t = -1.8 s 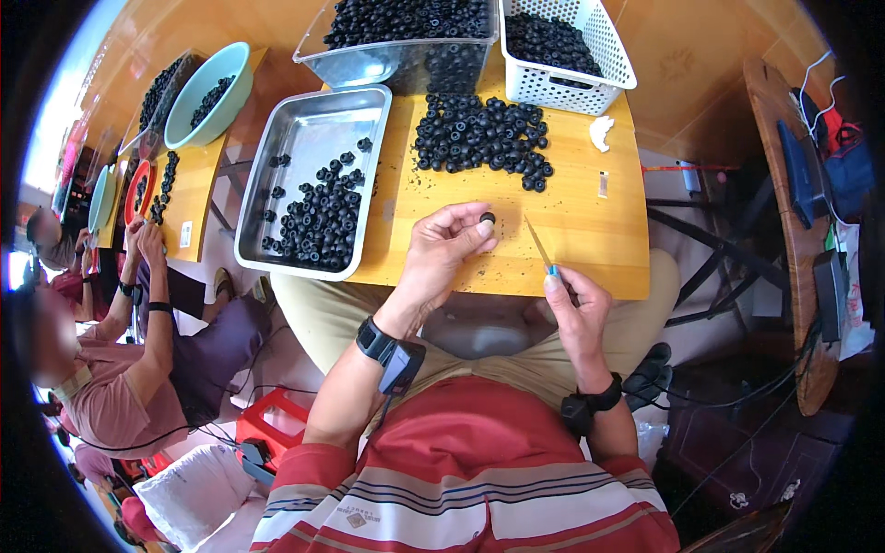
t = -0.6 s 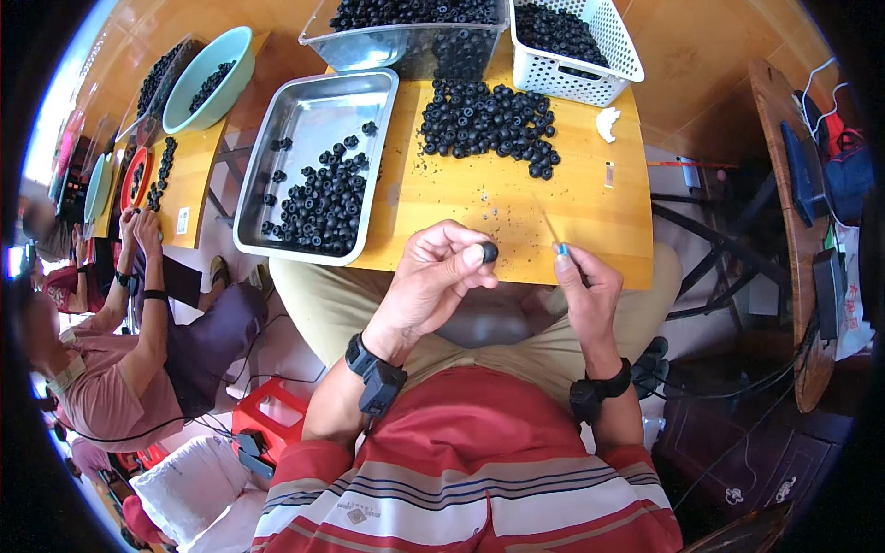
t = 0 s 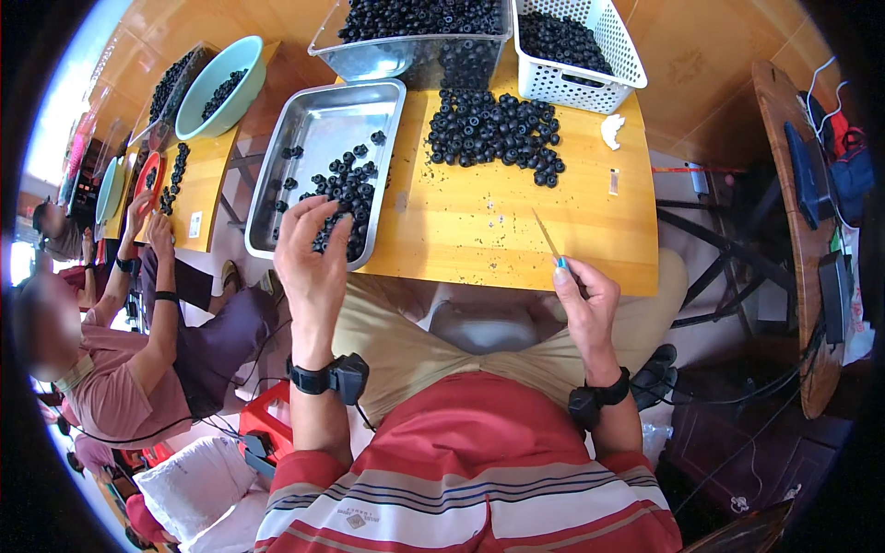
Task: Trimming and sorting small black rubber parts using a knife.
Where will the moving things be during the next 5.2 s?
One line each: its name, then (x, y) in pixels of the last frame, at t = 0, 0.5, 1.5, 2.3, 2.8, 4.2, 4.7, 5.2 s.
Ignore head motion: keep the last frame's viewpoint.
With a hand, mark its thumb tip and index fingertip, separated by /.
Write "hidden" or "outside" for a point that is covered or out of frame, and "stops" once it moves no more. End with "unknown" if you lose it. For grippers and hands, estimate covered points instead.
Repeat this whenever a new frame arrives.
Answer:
knife with blue handle: (557, 256) (583, 265) (577, 260) (546, 265) (539, 268) (528, 277) (538, 268) (572, 252)
small black rubber part: hidden hidden hidden (510, 225) (509, 231) (495, 244) (492, 249) (381, 219)
left hand: (350, 222)/(342, 209) (533, 200)/(532, 183) (507, 216)/(512, 206) (495, 226)/(500, 217) (493, 234)/(505, 224) (478, 252)/(490, 236) (474, 250)/(486, 238) (379, 233)/(372, 218)
right hand: (557, 271)/(557, 261) (583, 280)/(579, 278) (578, 275)/(572, 274) (543, 278)/(545, 268) (540, 281)/(546, 267) (525, 297)/(538, 269) (535, 286)/(548, 263) (566, 269)/(571, 256)

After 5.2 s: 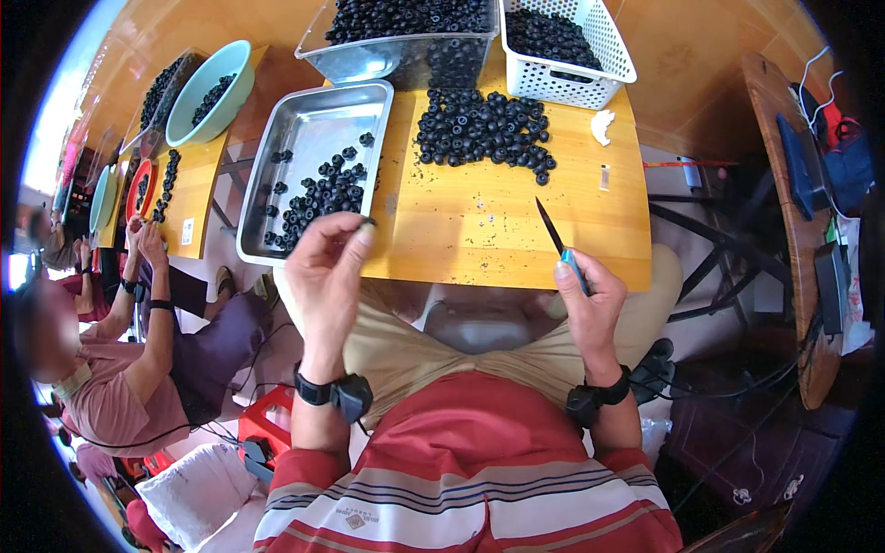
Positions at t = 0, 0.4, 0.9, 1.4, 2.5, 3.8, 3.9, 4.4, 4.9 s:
knife with blue handle: (563, 249) (576, 254) (595, 272) (584, 267) (533, 269) (552, 252) (554, 252) (575, 263) (576, 263)
small black rubber part: hidden hidden hidden (532, 210) (503, 230) (330, 210) hidden hidden hidden
left hand: (367, 237)/(359, 222) (449, 232)/(447, 217) (536, 195)/(537, 179) (528, 218)/(530, 201) (487, 235)/(496, 224) (338, 229)/(334, 215) (330, 217)/(319, 204) (511, 185)/(519, 167) (515, 178)/(521, 172)
right hand: (557, 266)/(561, 253) (572, 272)/(573, 263) (592, 286)/(591, 278) (581, 281)/(581, 274) (530, 285)/(536, 271) (549, 270)/(552, 257) (552, 268)/(554, 257) (573, 276)/(573, 272) (575, 276)/(575, 268)

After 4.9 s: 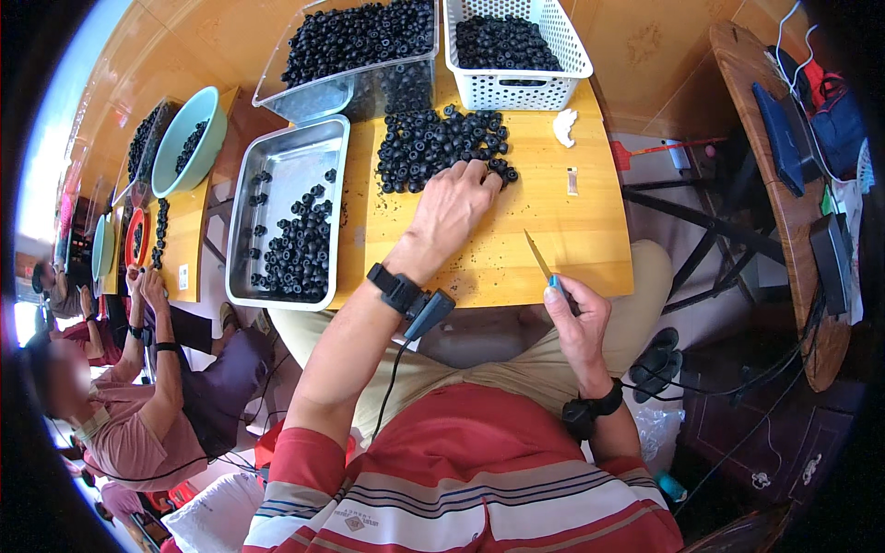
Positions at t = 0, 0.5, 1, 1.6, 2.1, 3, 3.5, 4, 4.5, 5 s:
knife with blue handle: (549, 275) (542, 271) (516, 276) (495, 282) (524, 260) (493, 285) (519, 270) (537, 276) (532, 279) (530, 281)
small black rubber part: hidden (468, 228) (438, 233) (452, 246) (439, 288) hidden hidden hidden hidden hidden
left hand: (479, 195)/(484, 188) (469, 234)/(470, 224) (422, 228)/(434, 223) (438, 249)/(449, 238) (421, 279)/(435, 270) (288, 258)/(282, 247) (423, 146)/(424, 135) (436, 112)/(451, 105) (441, 112)/(457, 112) (454, 122)/(461, 114)
right hand: (548, 289)/(550, 279) (541, 285)/(542, 276) (513, 292)/(515, 279) (493, 296)/(499, 284) (516, 281)/(520, 272) (492, 303)/(498, 282) (519, 286)/(521, 272) (537, 290)/(537, 277) (533, 295)/(533, 280) (528, 297)/(531, 281)

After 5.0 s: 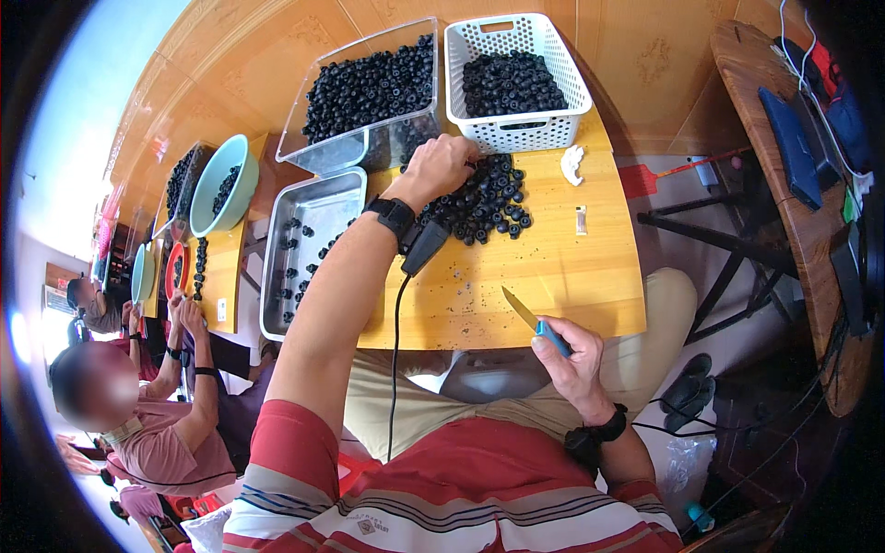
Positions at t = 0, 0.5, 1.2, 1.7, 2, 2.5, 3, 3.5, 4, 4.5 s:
knife with blue handle: (536, 324) (538, 324) (544, 313) (519, 315) (503, 320) (480, 331) (475, 336) (479, 339) (474, 334) (467, 345)
small black rubber part: hidden (473, 163) (443, 277) (439, 287) (436, 292) (442, 302) (437, 312) (436, 316) (422, 323) (425, 325)
left hand: (465, 168)/(472, 159) (473, 178)/(475, 161) (446, 284)/(439, 271) (433, 295)/(433, 284) (425, 296)/(431, 283) (426, 310)/(432, 295) (422, 319)/(431, 303) (422, 323)/(430, 309) (407, 326)/(416, 314) (409, 334)/(417, 316)
right hand: (533, 340)/(539, 323) (534, 341)/(540, 324) (539, 330)/(543, 317) (516, 332)/(521, 318) (499, 335)/(505, 321) (477, 347)/(487, 329) (474, 353)/(483, 329) (475, 358)/(486, 331) (469, 357)/(480, 329) (466, 365)/(476, 337)

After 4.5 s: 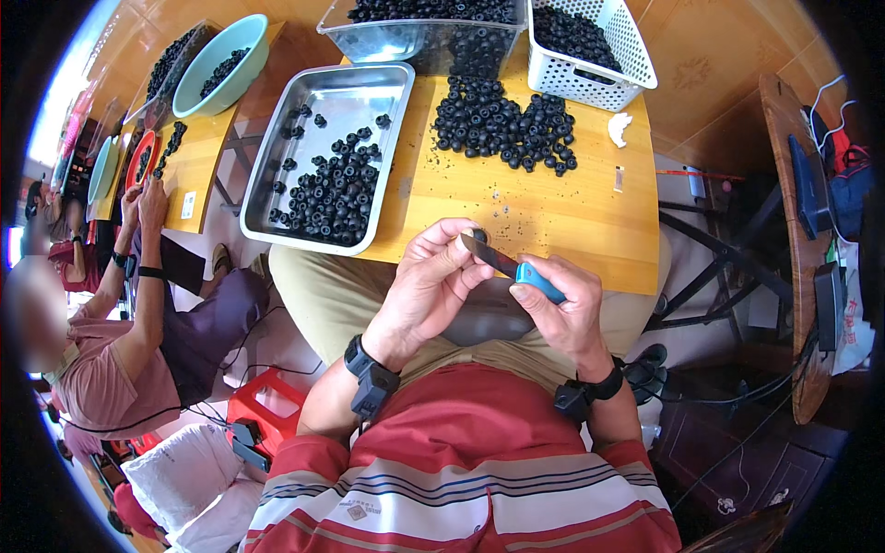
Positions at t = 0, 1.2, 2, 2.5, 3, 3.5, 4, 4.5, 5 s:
knife with blue handle: (514, 268) (568, 253) (589, 267) (572, 257) (542, 257) (538, 262) (590, 240) (569, 249) (585, 260)
small black rubber part: hidden hidden hidden (503, 193) (502, 209) (509, 216) (516, 236) (360, 184) hidden
left hand: (458, 244)/(470, 226) (340, 191)/(335, 171) (512, 173)/(511, 163) (502, 202)/(506, 188) (487, 208)/(496, 199) (490, 221)/(505, 206) (497, 232)/(514, 223) (363, 198)/(357, 182) (525, 198)/(525, 180)
right hand: (513, 289)/(523, 261) (566, 269)/(566, 259) (586, 283)/(583, 273) (570, 273)/(567, 264) (539, 272)/(543, 259) (534, 279)/(545, 261) (576, 257)/(581, 245) (565, 265)/(568, 251) (580, 276)/(580, 268)

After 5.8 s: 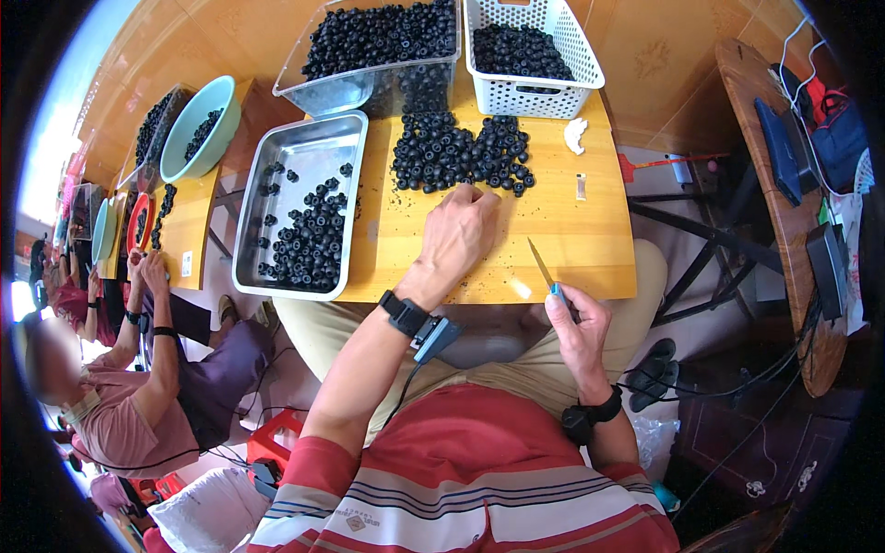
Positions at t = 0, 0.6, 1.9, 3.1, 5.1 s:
knife with blue handle: (552, 283) (542, 279) (521, 267) (551, 282) (553, 254)
small black rubber part: hidden (473, 217) (452, 263) hidden hidden
left hand: (487, 212)/(489, 205) (475, 225)/(475, 215) (437, 263)/(448, 250) (434, 199)/(428, 189) (428, 263)/(444, 256)
right hand: (548, 297)/(550, 289) (540, 292)/(540, 287) (518, 283)/(520, 269) (551, 294)/(550, 290) (539, 272)/(545, 259)

